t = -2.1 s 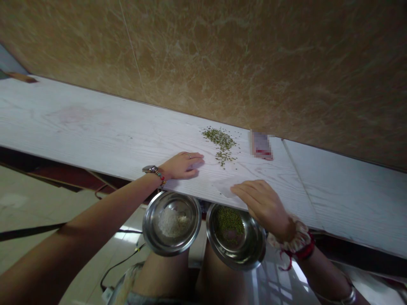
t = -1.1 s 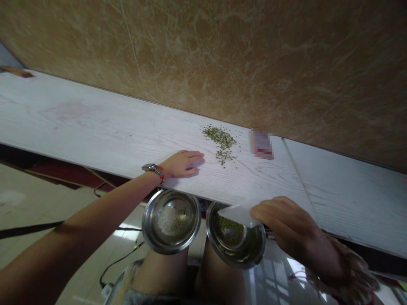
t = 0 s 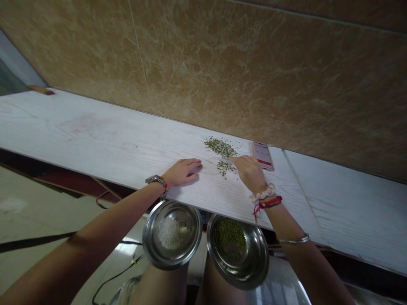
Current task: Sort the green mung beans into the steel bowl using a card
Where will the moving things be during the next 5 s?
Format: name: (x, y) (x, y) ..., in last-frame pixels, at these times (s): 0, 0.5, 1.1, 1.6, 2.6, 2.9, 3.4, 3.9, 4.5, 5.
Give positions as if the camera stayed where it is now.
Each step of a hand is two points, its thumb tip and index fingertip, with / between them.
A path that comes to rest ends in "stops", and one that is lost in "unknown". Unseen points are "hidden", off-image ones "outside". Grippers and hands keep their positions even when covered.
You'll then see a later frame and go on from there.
translucent white plastic card: (230, 161) (235, 177) (246, 189) (244, 194) (246, 210) (255, 209) (251, 216) (249, 212) (248, 206) (244, 196)
right hand: (237, 163)/(229, 160) (248, 180)/(237, 177) (267, 199)/(249, 191) (267, 205)/(250, 198) (270, 231)/(252, 220) (283, 229)/(262, 218) (279, 240)/(255, 224) (274, 233)/(251, 218) (271, 221)/(250, 207) (265, 207)/(248, 197)

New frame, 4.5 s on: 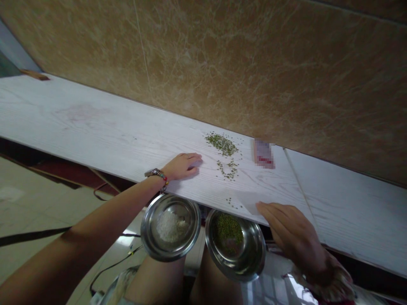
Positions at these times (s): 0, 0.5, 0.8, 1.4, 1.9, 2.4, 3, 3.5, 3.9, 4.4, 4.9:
translucent white plastic card: (249, 203) (246, 193) (239, 201) (240, 225) (243, 174) (227, 165) (232, 186) (232, 170) (231, 182) (240, 204) (260, 202)
small batch of green mung beans: (228, 170) (228, 170) (228, 170) (228, 170) (228, 170) (227, 173) (228, 173) (226, 176) (229, 175) (230, 195) (232, 197)
right hand: (272, 218)/(251, 204) (266, 205)/(250, 194) (259, 219)/(244, 209) (266, 244)/(249, 236) (257, 177)/(245, 170) (238, 167)/(227, 164) (252, 195)/(236, 190) (247, 176)/(234, 171) (249, 192)/(233, 185) (257, 226)/(242, 215) (285, 217)/(266, 203)

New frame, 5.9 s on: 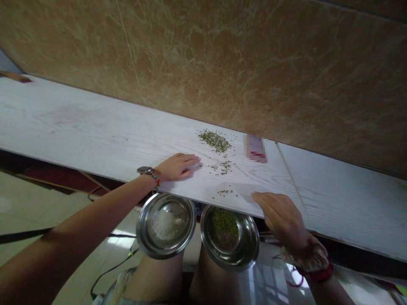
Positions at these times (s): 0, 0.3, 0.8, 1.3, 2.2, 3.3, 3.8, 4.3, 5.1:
translucent white plastic card: (244, 193) (249, 199) (244, 191) (246, 198) (245, 216) (239, 196) (241, 202) (240, 203) (241, 207)
right hand: (268, 205)/(250, 195) (273, 213)/(253, 201) (266, 203)/(248, 192) (270, 208)/(250, 201) (270, 233)/(252, 224) (260, 207)/(242, 198) (264, 217)/(249, 210) (263, 220)/(246, 211) (264, 225)/(247, 213)

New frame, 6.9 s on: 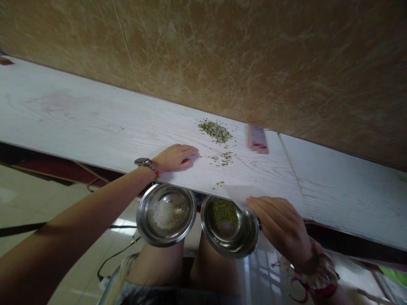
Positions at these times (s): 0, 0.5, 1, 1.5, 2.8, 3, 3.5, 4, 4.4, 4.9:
translucent white plastic card: (239, 196) (237, 197) (238, 199) (237, 198) (239, 191) (243, 188) (238, 188) (240, 194) (241, 195) (240, 189)
right hand: (260, 215)/(245, 203) (258, 216)/(243, 205) (259, 219)/(245, 207) (255, 218)/(241, 206) (261, 205)/(244, 193) (264, 200)/(246, 189) (259, 203)/(244, 193) (264, 212)/(246, 199) (264, 210)/(250, 203) (262, 204)/(248, 197)

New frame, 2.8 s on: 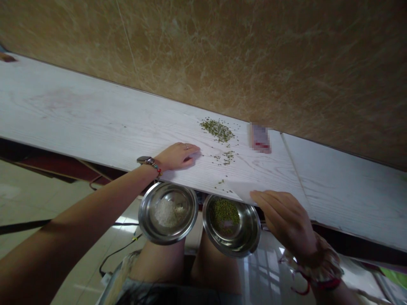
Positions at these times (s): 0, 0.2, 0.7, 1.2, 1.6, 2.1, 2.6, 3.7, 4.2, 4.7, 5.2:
translucent white plastic card: (242, 191) (246, 188) (241, 188) (244, 194) (245, 195) (243, 189) (242, 187) (236, 186) (241, 190) (243, 193) (247, 195)
right hand: (265, 205)/(248, 193) (268, 201)/(249, 189) (263, 203)/(247, 193) (268, 212)/(249, 199) (268, 211)/(254, 203) (266, 205)/(251, 197) (261, 203)/(248, 193) (254, 201)/(242, 190) (262, 205)/(246, 197) (267, 209)/(250, 201) (271, 213)/(253, 201)

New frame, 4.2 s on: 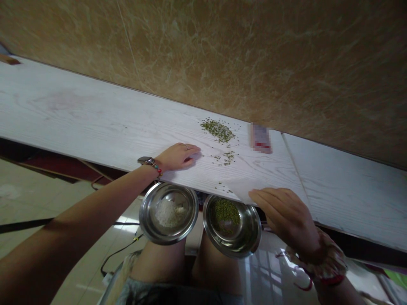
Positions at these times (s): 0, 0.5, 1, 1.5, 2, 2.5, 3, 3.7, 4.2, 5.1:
translucent white plastic card: (240, 190) (242, 192) (246, 194) (241, 198) (240, 195) (240, 199) (237, 199) (237, 195) (235, 194) (234, 191)
right hand: (262, 205)/(245, 196) (267, 208)/(249, 200) (270, 212)/(252, 200) (265, 213)/(250, 207) (260, 212)/(246, 204) (261, 215)/(247, 207) (256, 215)/(243, 207) (257, 211)/(242, 201) (255, 207)/(240, 198) (254, 206)/(240, 198)

